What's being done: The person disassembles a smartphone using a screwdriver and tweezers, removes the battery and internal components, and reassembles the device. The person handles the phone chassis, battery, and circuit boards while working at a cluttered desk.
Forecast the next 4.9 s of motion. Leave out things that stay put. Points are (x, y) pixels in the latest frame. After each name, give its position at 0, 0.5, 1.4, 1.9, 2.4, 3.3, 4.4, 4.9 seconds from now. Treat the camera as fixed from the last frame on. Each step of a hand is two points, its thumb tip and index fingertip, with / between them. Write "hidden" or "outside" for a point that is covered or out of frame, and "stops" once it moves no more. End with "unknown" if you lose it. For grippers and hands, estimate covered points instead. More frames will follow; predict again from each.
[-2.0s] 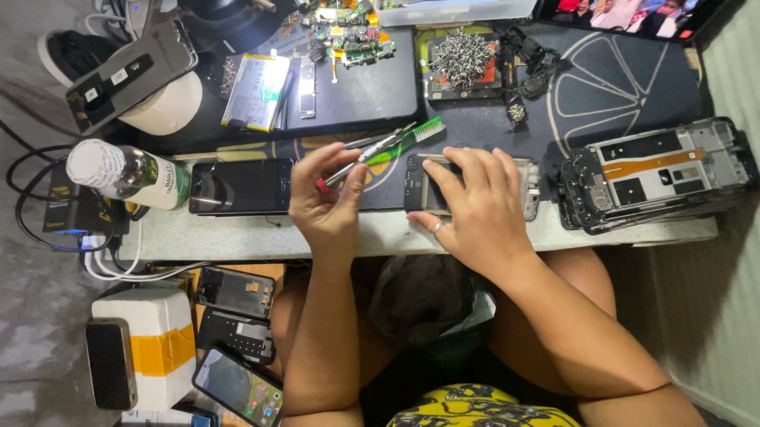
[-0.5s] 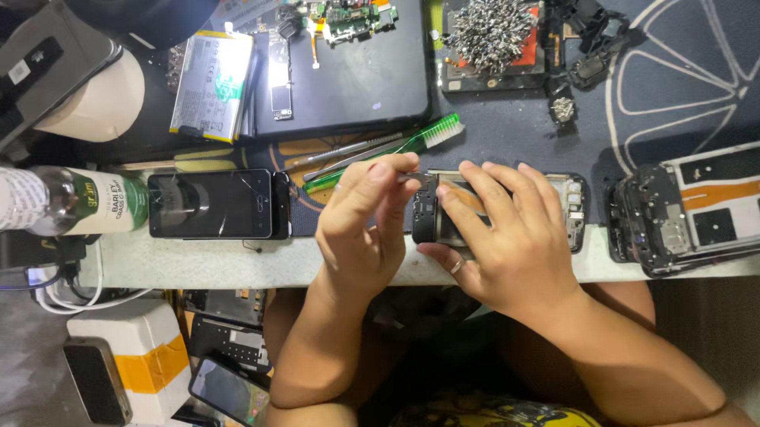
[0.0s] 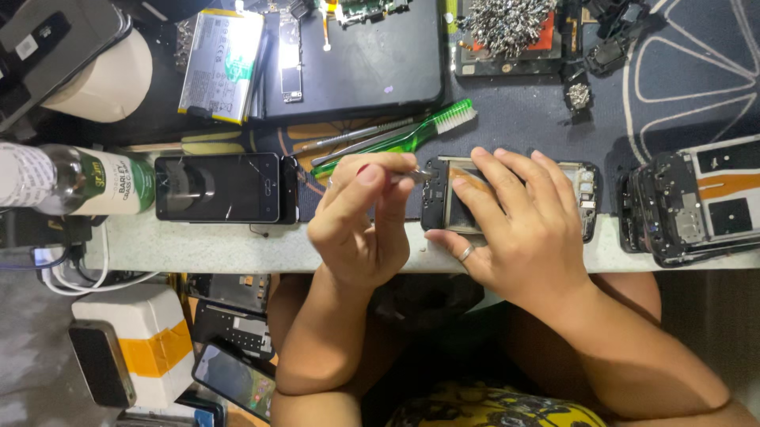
silver precision screwdriver with red cap: (392, 176) (394, 188) (360, 194) (346, 194) stops
slim metal craft knife: (356, 134) (356, 134) (356, 134) (356, 134) (375, 128) (379, 204) (393, 254) (448, 294)
opened smartphone chassis with orange flex cable: (508, 198) (509, 198) (509, 197) (511, 194) (517, 194) (514, 201) (507, 215) (504, 217)
small black plastic speaker cover: (433, 195) (433, 195) (433, 195) (433, 195) (433, 195) (443, 192) stops
left hand: (405, 176)/(374, 161) (413, 192)/(397, 184) (352, 205)/(361, 196) (358, 162)/(360, 140) (333, 141)/(337, 136) (399, 200)/(385, 183) (420, 234)/(392, 229) (451, 253)/(448, 260)
right hand: (436, 234)/(462, 179) (431, 229)/(460, 177) (437, 233)/(450, 187) (436, 228)/(454, 183) (439, 227)/(459, 180) (451, 232)/(459, 186) (446, 234)/(466, 171) (452, 232)/(463, 173)

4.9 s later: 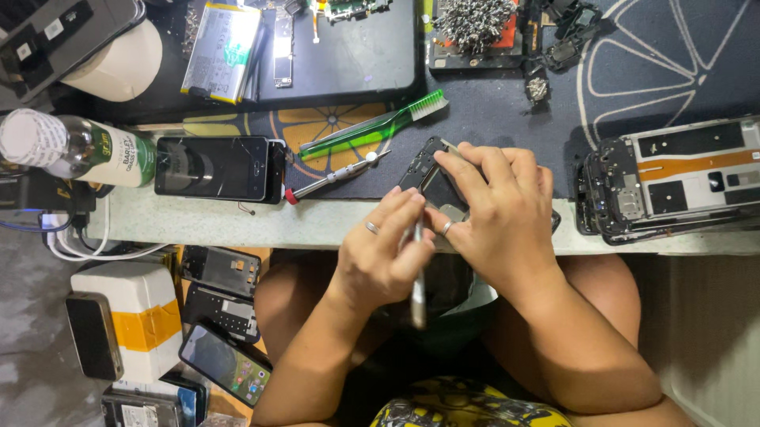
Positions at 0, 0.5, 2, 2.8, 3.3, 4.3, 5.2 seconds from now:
slim metal craft knife: (418, 259) (411, 260) (426, 259) (351, 254) (351, 248) (373, 260) (407, 269)
left hand: (429, 229)/(423, 232) (428, 229)/(421, 236) (434, 221)/(438, 245) (388, 225)/(370, 230) (390, 221)/(371, 221) (402, 227)/(388, 233) (413, 221)/(413, 256)
right hand: (432, 211)/(441, 153) (434, 213)/(447, 159) (434, 209)/(413, 144) (417, 207)/(415, 143) (413, 206)/(413, 142) (432, 197)/(411, 149) (431, 195)/(412, 147)

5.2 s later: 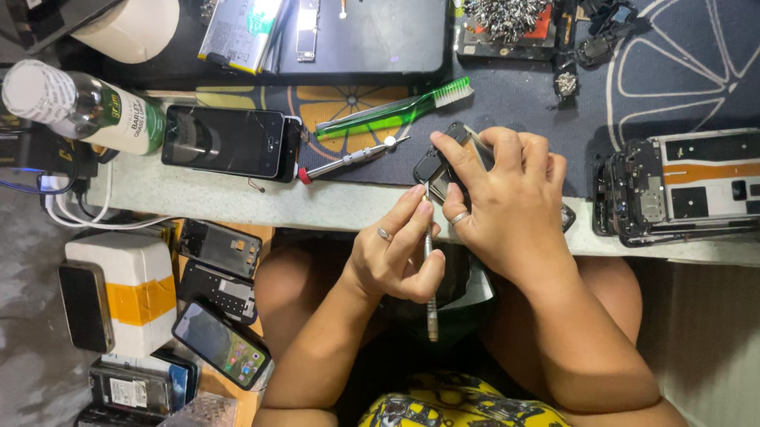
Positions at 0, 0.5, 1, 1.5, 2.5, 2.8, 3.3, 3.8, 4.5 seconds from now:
slim metal craft knife: (429, 261) (421, 254) (442, 258) (438, 253) (391, 111) (406, 124) (386, 130) stops
small black plastic speaker cover: (432, 160) (432, 160) (433, 160) (434, 153) (434, 150) (434, 150) (433, 148) (444, 126) hidden
left hand: (433, 214)/(435, 249) (435, 216)/(427, 232) (451, 216)/(447, 242) (444, 213)/(439, 240) (354, 130)/(376, 104) (380, 130)/(388, 108) (434, 189)/(428, 165) (428, 152)/(429, 142) (477, 95)/(488, 86)
right hand: (452, 189)/(439, 138) (451, 188)/(438, 138) (450, 190)/(439, 138) (451, 191)/(456, 129) (455, 191)/(459, 131) (455, 190)/(458, 131) (471, 187)/(463, 131) (475, 184)/(468, 153) (479, 180)/(490, 171)

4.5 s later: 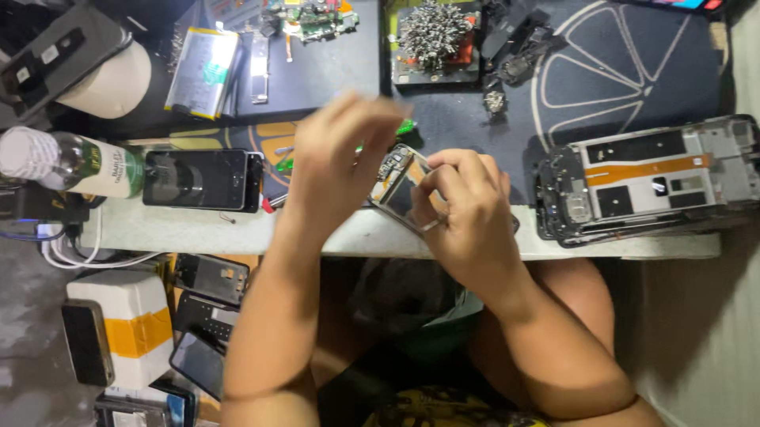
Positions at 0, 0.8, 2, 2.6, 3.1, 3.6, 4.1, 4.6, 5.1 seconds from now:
opened smartphone chassis with orange flex cable: (442, 203) (426, 213) (424, 212) (430, 206) (428, 208) (425, 210) (426, 213) (431, 208) (435, 202)
left hand: (395, 124)/(401, 116) (386, 192)/(381, 172) (354, 178)/(362, 161) (376, 191)/(379, 195) (372, 193)/(380, 195) (371, 192)/(379, 194) (376, 192)/(379, 196) (375, 188)/(380, 191) (379, 186)/(385, 190)
right hand: (417, 198)/(425, 190) (409, 190)/(416, 199) (420, 206)/(424, 214) (510, 182)/(521, 188) (572, 112)/(564, 104) (514, 180)/(496, 164) (409, 303)/(411, 304) (404, 300)/(409, 302) (395, 286)/(401, 288)

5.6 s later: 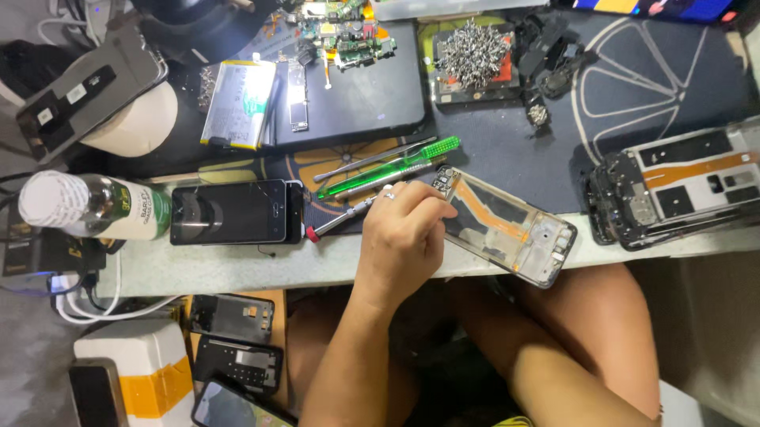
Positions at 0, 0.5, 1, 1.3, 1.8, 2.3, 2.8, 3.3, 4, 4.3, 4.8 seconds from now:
opened smartphone chassis with orange flex cable: (499, 225) (494, 223) (487, 220) (483, 208) (483, 213) (482, 214) (485, 215) stops
left hand: (437, 213)/(446, 216) (429, 209)/(441, 212) (412, 208)/(430, 198) (424, 236)/(432, 221) (442, 258)/(446, 240) (441, 258)/(444, 241) (445, 259)/(449, 242) (450, 249)/(438, 234) (455, 247)/(442, 239) stops
right hand: (417, 270)/(423, 271) (413, 284)/(421, 281) (477, 242)/(478, 219) (480, 180)/(479, 169) (467, 188)/(462, 178) (456, 196)/(449, 181) (445, 197)/(447, 186) (446, 197)/(448, 187) (458, 200)/(446, 192) stops

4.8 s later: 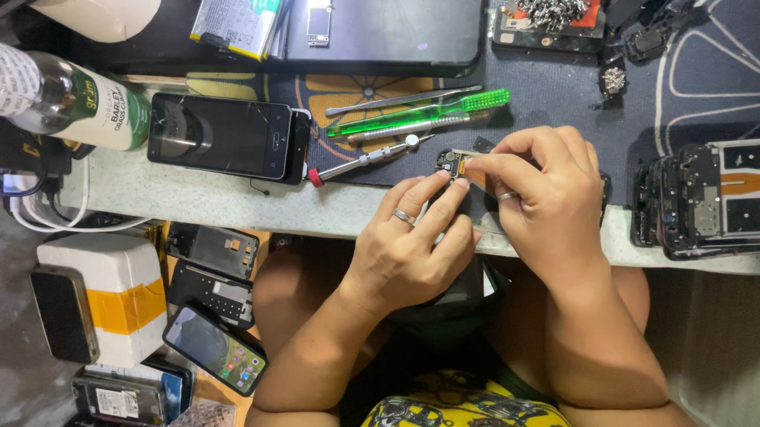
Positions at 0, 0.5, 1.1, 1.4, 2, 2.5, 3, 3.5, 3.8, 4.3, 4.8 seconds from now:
left hand: (474, 232)/(462, 214) (475, 235)/(463, 217) (475, 229)/(457, 219) (474, 227)/(458, 222) (482, 224)/(465, 214) (479, 229)/(466, 204) (479, 227)/(472, 196) (476, 227)/(456, 207) (481, 229)/(465, 202) (473, 223)/(454, 204) (477, 226)/(459, 204)
right hand: (492, 177)/(476, 164) (494, 173)/(479, 162) (600, 125)/(598, 126) (615, 130)/(608, 126) (504, 156)/(515, 125) (480, 169)/(488, 148) (483, 167)/(489, 150) (481, 166)/(485, 148) (481, 166)/(482, 154) stops

